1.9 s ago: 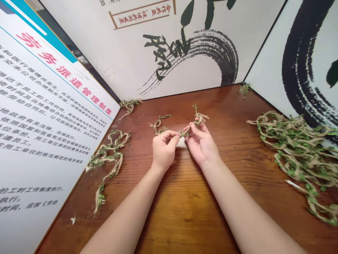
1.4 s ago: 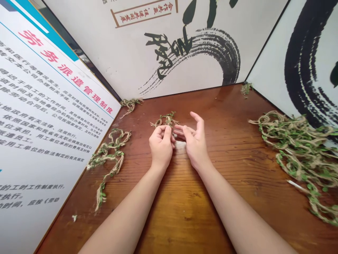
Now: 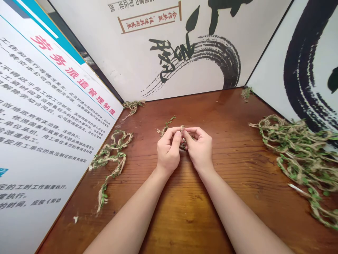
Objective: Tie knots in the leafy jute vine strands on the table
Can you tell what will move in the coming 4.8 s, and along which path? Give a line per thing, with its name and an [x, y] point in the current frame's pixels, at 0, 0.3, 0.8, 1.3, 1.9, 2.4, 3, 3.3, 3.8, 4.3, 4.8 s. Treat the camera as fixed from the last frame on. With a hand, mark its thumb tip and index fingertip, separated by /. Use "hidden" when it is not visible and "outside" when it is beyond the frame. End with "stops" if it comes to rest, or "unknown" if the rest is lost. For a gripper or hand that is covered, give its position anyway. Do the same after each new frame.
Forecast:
leafy jute vine strand: [181, 134] [180, 134] [180, 133] [180, 138] [178, 138] [181, 138] [180, 142] [180, 143] [179, 142] [178, 144] [175, 144]
left hand: [180, 132]/[184, 131] [185, 134]/[184, 134] [186, 133]/[181, 129] [181, 131]/[175, 130] [181, 133]/[179, 132] [182, 132]/[182, 133] [182, 135]/[177, 133] [181, 136]/[175, 135] stops
right hand: [182, 130]/[183, 132] [183, 133]/[180, 131] [185, 134]/[182, 135] [182, 136]/[181, 132] [178, 131]/[178, 131] [181, 132]/[183, 128] [180, 133]/[182, 127] [180, 135]/[180, 129] [185, 136]/[185, 128] [185, 137]/[187, 126] [176, 142]/[175, 133]

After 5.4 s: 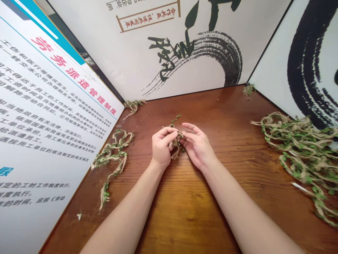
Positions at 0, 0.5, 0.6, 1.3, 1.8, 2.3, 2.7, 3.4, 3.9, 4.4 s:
leafy jute vine strand: [177, 143] [176, 142] [177, 142] [179, 135] [181, 134] [183, 133] [181, 133] [182, 132] [180, 132] [183, 128]
left hand: [178, 133]/[178, 133] [180, 132]/[177, 132] [179, 131]/[176, 131] [178, 130]/[176, 133] [182, 129]/[181, 131] [186, 133]/[183, 132] [183, 134]/[180, 132] [178, 130]/[175, 127] [181, 128]/[179, 124] [183, 130]/[181, 129]
right hand: [181, 132]/[183, 125] [179, 134]/[180, 127] [181, 132]/[183, 126] [184, 129]/[186, 124] [188, 127]/[190, 125] [192, 127]/[193, 125] [186, 130]/[187, 125] [204, 125]/[217, 115] [183, 130]/[176, 123] [188, 128]/[184, 124]

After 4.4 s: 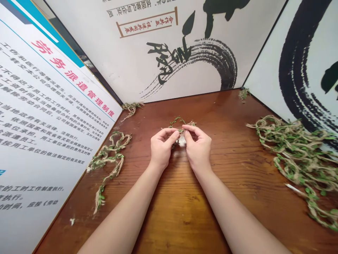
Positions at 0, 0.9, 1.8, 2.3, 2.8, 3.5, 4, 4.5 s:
left hand: [180, 133]/[178, 131] [180, 135]/[178, 134] [184, 137]/[185, 133] [182, 134]/[186, 139] [186, 136]/[177, 135] [183, 134]/[175, 131] [181, 134]/[174, 127] [181, 134]/[171, 125]
right hand: [185, 130]/[181, 127] [197, 130]/[193, 125] [188, 134]/[182, 129] [193, 132]/[192, 125] [186, 133]/[184, 127] [187, 132]/[183, 126] [183, 134]/[178, 130] [182, 135]/[179, 127]

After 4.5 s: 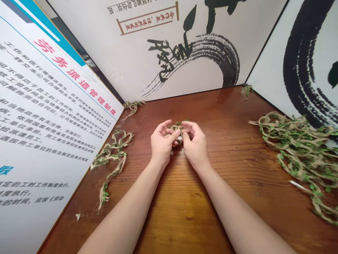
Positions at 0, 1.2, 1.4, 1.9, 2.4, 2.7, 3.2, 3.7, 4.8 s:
leafy jute vine strand: [178, 132] [180, 131] [179, 131] [172, 138] [175, 138] [176, 138] stops
left hand: [183, 131]/[173, 122] [187, 133]/[181, 132] [185, 131]/[180, 132] [173, 131]/[168, 130] [174, 135]/[172, 136] [176, 129]/[176, 133] [179, 132]/[174, 130] [179, 133]/[175, 131] [178, 134]/[172, 132]
right hand: [183, 132]/[181, 124] [187, 132]/[182, 123] [189, 133]/[185, 123] [176, 139]/[172, 135] [174, 133]/[175, 132] [175, 132]/[178, 132] [181, 134]/[181, 126] [177, 134]/[179, 128] [177, 133]/[176, 129]

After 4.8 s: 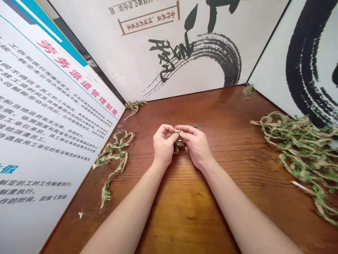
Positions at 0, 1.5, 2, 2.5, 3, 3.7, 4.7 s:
left hand: [180, 134]/[173, 132] [184, 133]/[179, 132] [184, 132]/[181, 130] [184, 129]/[179, 129] [180, 128]/[177, 130] [184, 128]/[180, 129] [180, 126]/[176, 129]
right hand: [179, 133]/[177, 128] [182, 130]/[183, 127] [184, 130]/[184, 128] [186, 129]/[186, 125] [179, 129]/[179, 131] [189, 123]/[191, 121] [190, 124]/[192, 120]

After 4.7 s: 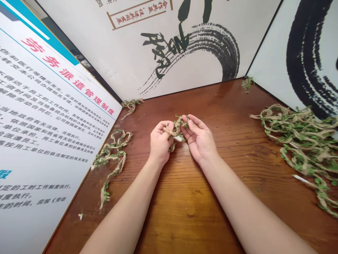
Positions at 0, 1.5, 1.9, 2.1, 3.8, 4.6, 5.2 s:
leafy jute vine strand: [176, 131] [177, 131] [177, 130] [179, 132] [178, 130] [184, 129] [188, 128]
left hand: [177, 123]/[173, 127] [177, 122]/[173, 125] [175, 122]/[172, 125] [178, 125]/[177, 125] [172, 121]/[168, 118] [184, 128]/[181, 124] [185, 133]/[189, 133]
right hand: [187, 120]/[189, 117] [178, 128]/[169, 121] [178, 126]/[177, 127] [183, 126]/[182, 126] unknown

